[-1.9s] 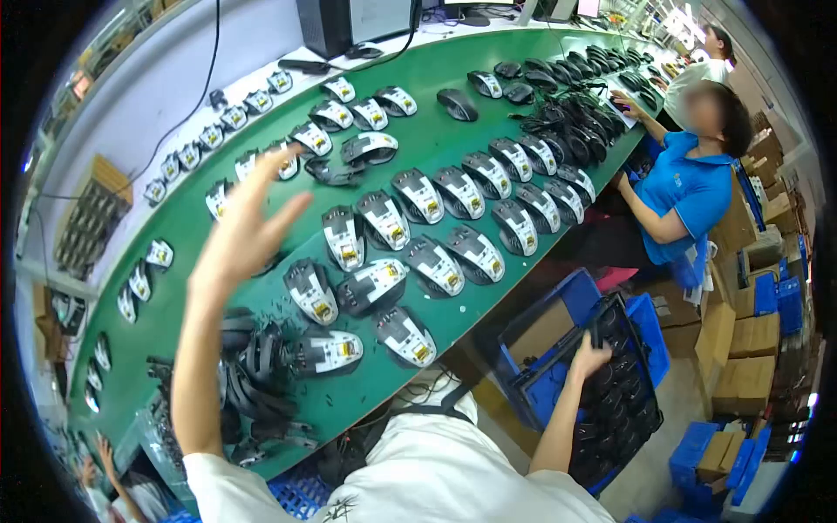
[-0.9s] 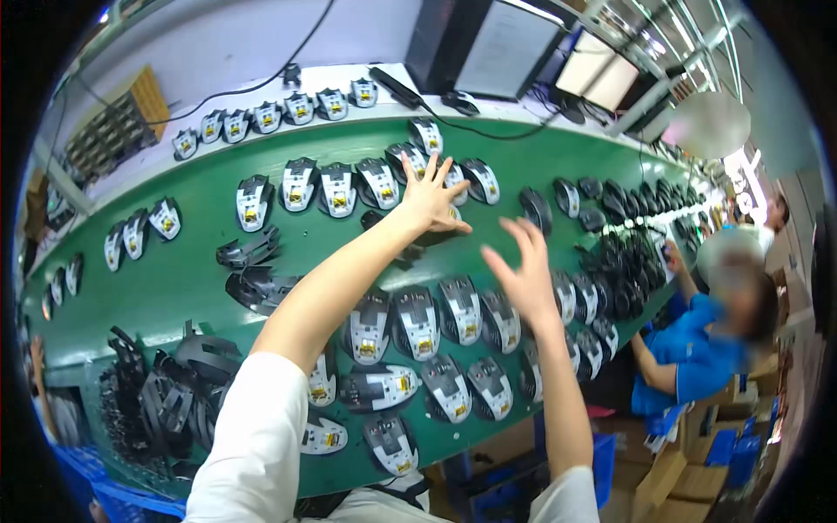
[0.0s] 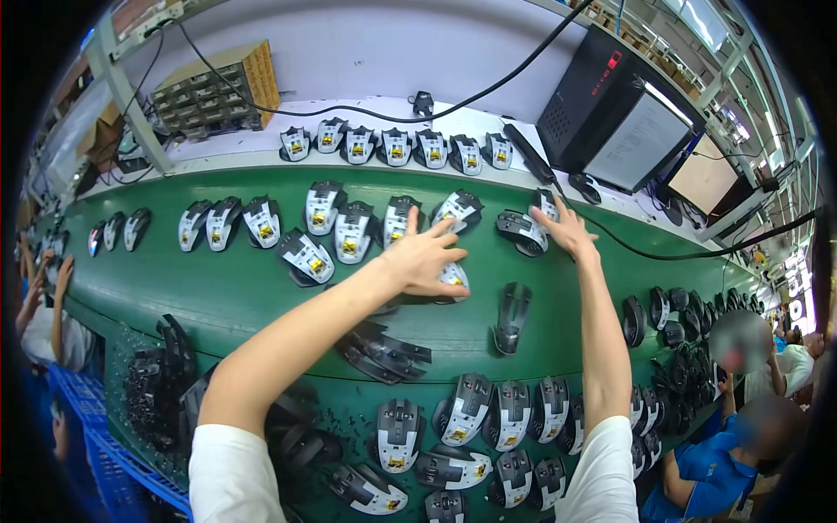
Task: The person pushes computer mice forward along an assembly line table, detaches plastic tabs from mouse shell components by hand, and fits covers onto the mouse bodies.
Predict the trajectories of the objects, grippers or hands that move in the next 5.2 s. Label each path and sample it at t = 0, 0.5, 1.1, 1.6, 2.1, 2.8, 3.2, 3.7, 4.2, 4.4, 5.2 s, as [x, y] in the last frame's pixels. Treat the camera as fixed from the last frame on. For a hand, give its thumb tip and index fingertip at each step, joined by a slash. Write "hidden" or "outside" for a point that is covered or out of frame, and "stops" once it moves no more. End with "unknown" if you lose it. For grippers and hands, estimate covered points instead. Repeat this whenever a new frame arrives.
white and black mouse body: [522, 231] [501, 261] [415, 286] [415, 286] [415, 286] [415, 286] [415, 286] [415, 286] [421, 286] [427, 271] [254, 471]
white and black mouse body: [486, 269] [416, 277] [317, 328] stops
white and black mouse body: [447, 278] [338, 295] [286, 322] [247, 353] stops
white and black mouse body: [306, 258] [264, 281] [213, 343] stops
white and black mouse body: [399, 222] [305, 242] [244, 290] stops
white and black mouse body: [323, 207] [285, 182] [258, 201] stops
white and black mouse body: [353, 231] [295, 210] [263, 231] stops
white and black mouse body: [458, 212] [395, 214] [303, 244] stops
white and black mouse body: [545, 208] [441, 233] [344, 275] stops
black mouse cover: [511, 318] [511, 318] [466, 356] [387, 414] [325, 519] [285, 505] [267, 493] [266, 503] [406, 282] [416, 269] [226, 470]
black mouse cover: [343, 307] [324, 330] hidden hidden [253, 400] stops
left hand: [463, 293]/[461, 251] [351, 305]/[350, 264] [323, 376]/[322, 332] [320, 437]/[338, 402] [323, 512]/[330, 502] [293, 505]/[290, 491] [293, 494]/[295, 489] [270, 480]/[279, 472] [317, 514]/[326, 506] [316, 519]/[324, 505] [254, 481]/[262, 444]
right hand: [534, 213]/[556, 200] [421, 255]/[453, 218] [476, 321]/[500, 289] [429, 429]/[430, 394] [319, 509]/[318, 479] [308, 499]/[315, 475] [294, 504]/[287, 465] [315, 518]/[300, 458] [401, 282]/[429, 250] [417, 285]/[439, 246] [302, 482]/[304, 437]

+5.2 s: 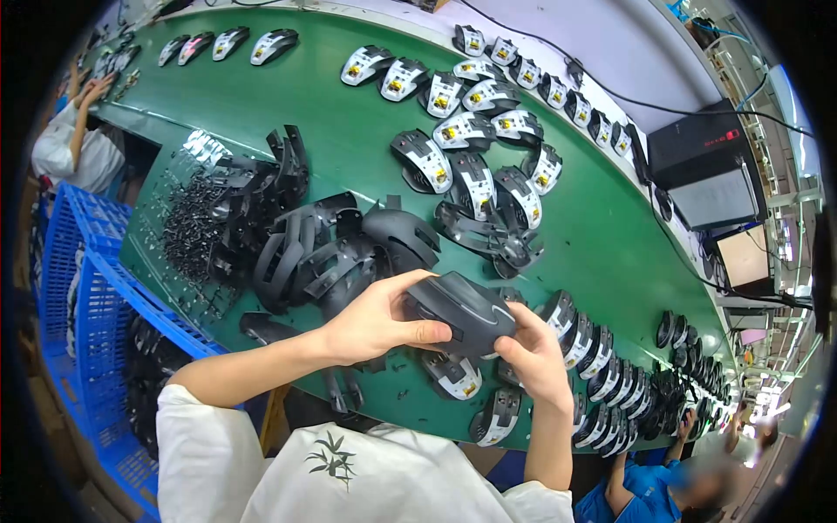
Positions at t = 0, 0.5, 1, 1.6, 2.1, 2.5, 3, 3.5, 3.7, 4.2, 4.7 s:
white and black mouse body: [460, 320] [455, 322] [521, 276] [601, 274] stops
white and black mouse body: [518, 196] [518, 196] [518, 196] [518, 196] [518, 196] [518, 196] [518, 196] [518, 196] [518, 196] [529, 208] [537, 217]
black mouse cover: [460, 311] [456, 315] [522, 270] [603, 272] stops
black mouse cover: [515, 248] [515, 248] [517, 251] [520, 254] [524, 229] [532, 284] [454, 331] [460, 335] [460, 353] [547, 235] [534, 211]
left hand: [448, 335]/[453, 294] [440, 312]/[445, 299] [434, 314]/[441, 320] [429, 326]/[440, 319] [426, 319]/[436, 309] [432, 313]/[445, 292] [430, 321]/[439, 302] [424, 332]/[429, 308] [432, 341]/[438, 318] [421, 298]/[429, 287] [420, 319]/[432, 310]
right hand: [487, 343]/[488, 299] [484, 344]/[485, 310] [518, 298]/[539, 259] [524, 264]/[545, 244] [535, 256]/[539, 252] [523, 297]/[537, 274] [445, 334]/[462, 296] [435, 327]/[438, 314] [448, 334]/[449, 309] [530, 256]/[556, 224] [545, 229]/[554, 205]

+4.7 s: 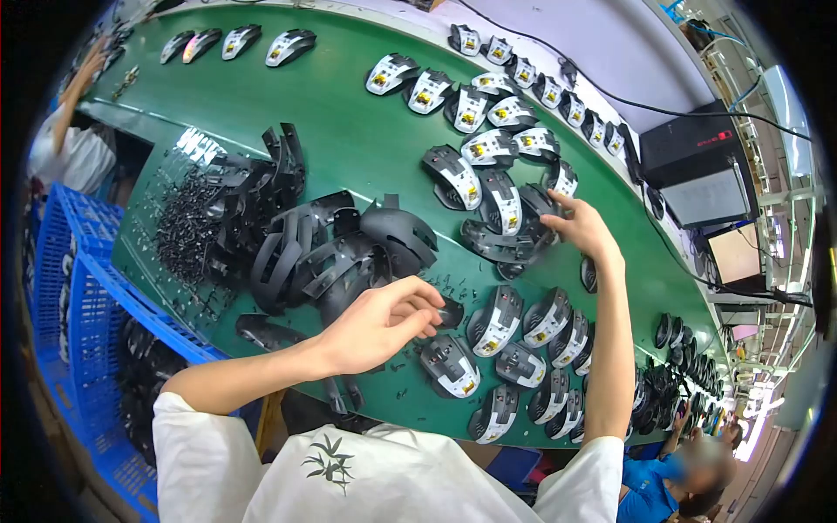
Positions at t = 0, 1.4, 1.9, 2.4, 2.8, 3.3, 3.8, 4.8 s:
white and black mouse body: [539, 216] [488, 336] [487, 356] [600, 265] [608, 294] stops
black mouse cover: [538, 209] [495, 330] [493, 352] [604, 262] [609, 292] stops
black mouse cover: [496, 243] [496, 243] [496, 243] [496, 243] [498, 253] [416, 308] [442, 332] [446, 354]
left hand: [426, 319]/[437, 309] [441, 338]/[444, 300] [440, 328]/[443, 295] [430, 332]/[444, 316] [422, 335]/[439, 313] [429, 358]/[450, 339] [423, 360]/[432, 349] [435, 361]/[446, 330]
right hand: [546, 227]/[554, 203] [478, 364]/[489, 317] [451, 375]/[497, 326] [579, 260]/[597, 251] [533, 271]/[544, 261] [462, 358]/[476, 333] [455, 369]/[461, 358] [451, 363]/[450, 355]

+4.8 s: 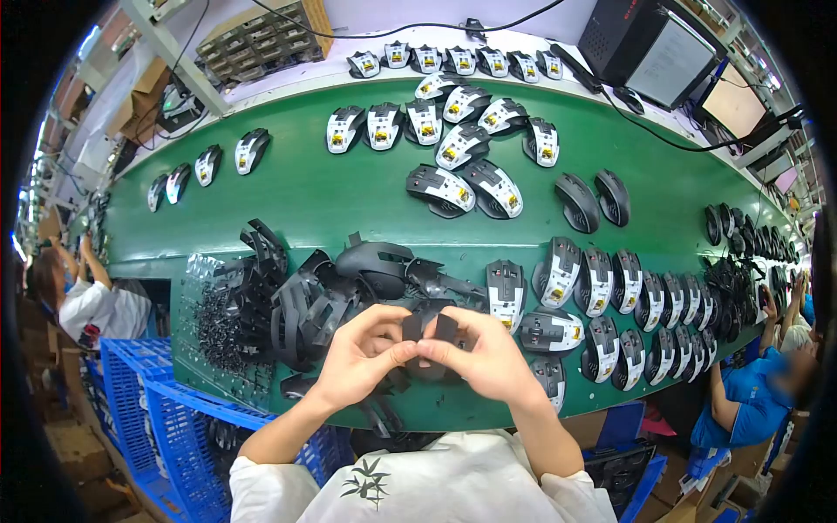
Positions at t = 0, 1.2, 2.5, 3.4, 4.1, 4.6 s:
white and black mouse body: [493, 188] [505, 198] [423, 316] [510, 206] stops
black mouse cover: [429, 340] [498, 192] [411, 311] [510, 203] stops
black mouse cover: [445, 282] [445, 282] hidden [441, 274] [407, 336] [405, 324]
left hand: [415, 349]/[413, 316] [398, 332]/[403, 307] [415, 340]/[404, 298] [416, 346]/[420, 311] [404, 341]/[409, 326] [391, 327]/[391, 303]
right hand: [421, 345]/[423, 338] [504, 199]/[512, 167] [460, 309]/[455, 277] [471, 267]/[483, 262] [419, 339]/[399, 314] [416, 325]/[415, 303]

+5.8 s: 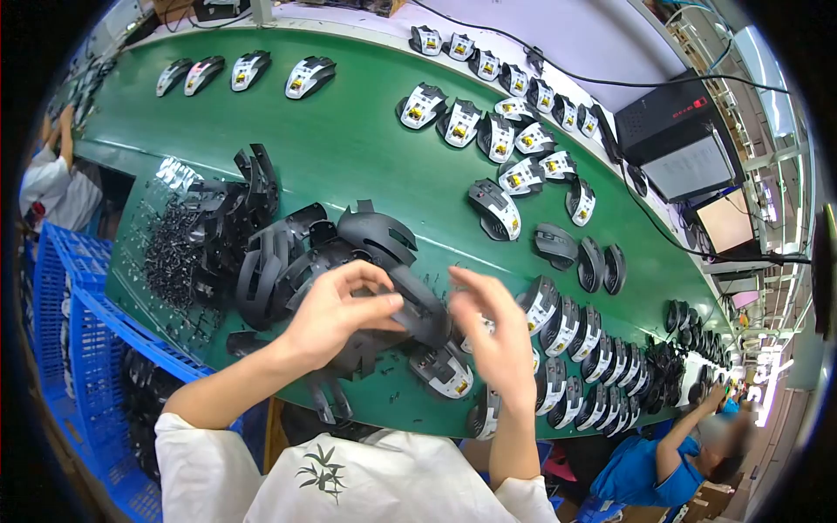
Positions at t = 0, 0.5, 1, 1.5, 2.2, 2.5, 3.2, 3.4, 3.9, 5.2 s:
white and black mouse body: [494, 209] [496, 214] [501, 215] [396, 275] [473, 215] [487, 215] stops
white and black mouse body: [521, 177] [521, 177] [521, 177] [521, 177] [521, 177] [521, 177] [521, 177] [521, 177] [531, 181] [361, 272]
black mouse cover: [416, 305] [491, 201] [495, 205] [388, 260] [470, 208] [487, 209] stops
black mouse cover: hidden [398, 321] [398, 319] [398, 317] [398, 314] [401, 287] hidden hidden hidden [379, 273]
left hand: [396, 309]/[398, 295] [394, 331]/[398, 298] [393, 341]/[404, 302] [392, 306]/[397, 267] [384, 334]/[397, 295] [392, 324]/[388, 275] [368, 285]/[374, 259] [369, 290]/[377, 266] [373, 295]/[382, 276] [359, 260]/[380, 228]
right hand: [437, 309]/[450, 276] [501, 221]/[511, 184] [497, 235]/[508, 193] [421, 313]/[433, 249] [514, 220]/[504, 220] [509, 222]/[515, 219] [554, 204]/[550, 224] [566, 198]/[570, 219] [545, 169]/[554, 192] [344, 289]/[382, 244]

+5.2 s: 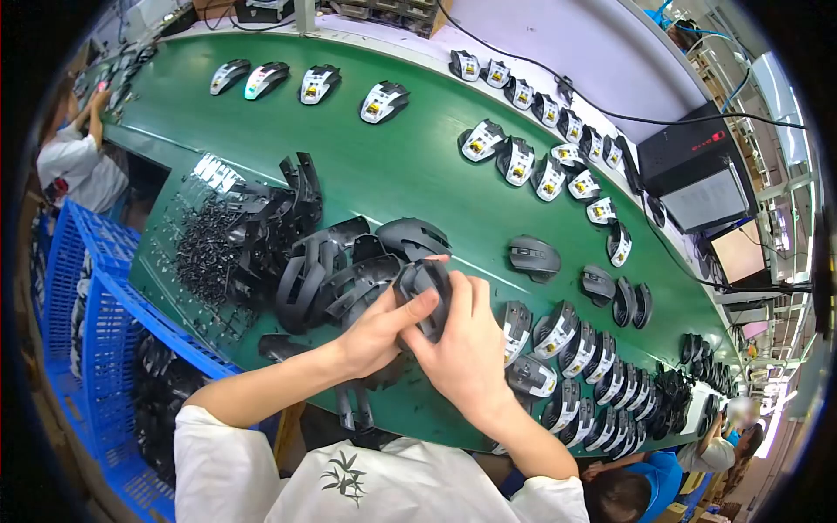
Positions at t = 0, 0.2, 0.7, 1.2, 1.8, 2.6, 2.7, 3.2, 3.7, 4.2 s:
white and black mouse body: [424, 301] [422, 298] [417, 305] [403, 289] [409, 285] [489, 224] stops
white and black mouse body: [619, 245] [619, 245] [619, 245] [619, 245] [619, 245] [619, 245] [619, 245] [619, 245] [619, 245] [638, 259]
black mouse cover: [424, 294] [423, 291] [415, 296] [402, 280] [408, 277] [490, 221] stops
black mouse cover: hidden hidden hidden hidden hidden [433, 328] [435, 330] [508, 316] hidden hidden
left hand: [431, 294]/[443, 261] [428, 296]/[442, 252] [430, 335]/[447, 272] [416, 298]/[437, 249] [429, 314]/[442, 284] [408, 319]/[418, 303] [409, 316]/[423, 301] [412, 311]/[427, 297] [413, 305]/[428, 291] [558, 266]/[572, 260]
right hand: [408, 316]/[448, 278] [402, 320]/[448, 272] [403, 344]/[451, 267] [418, 340]/[416, 309] [429, 341]/[437, 311] [445, 316]/[461, 308] [442, 310]/[458, 302] [500, 309]/[509, 310] [569, 298]/[566, 304] [641, 262]/[651, 265]

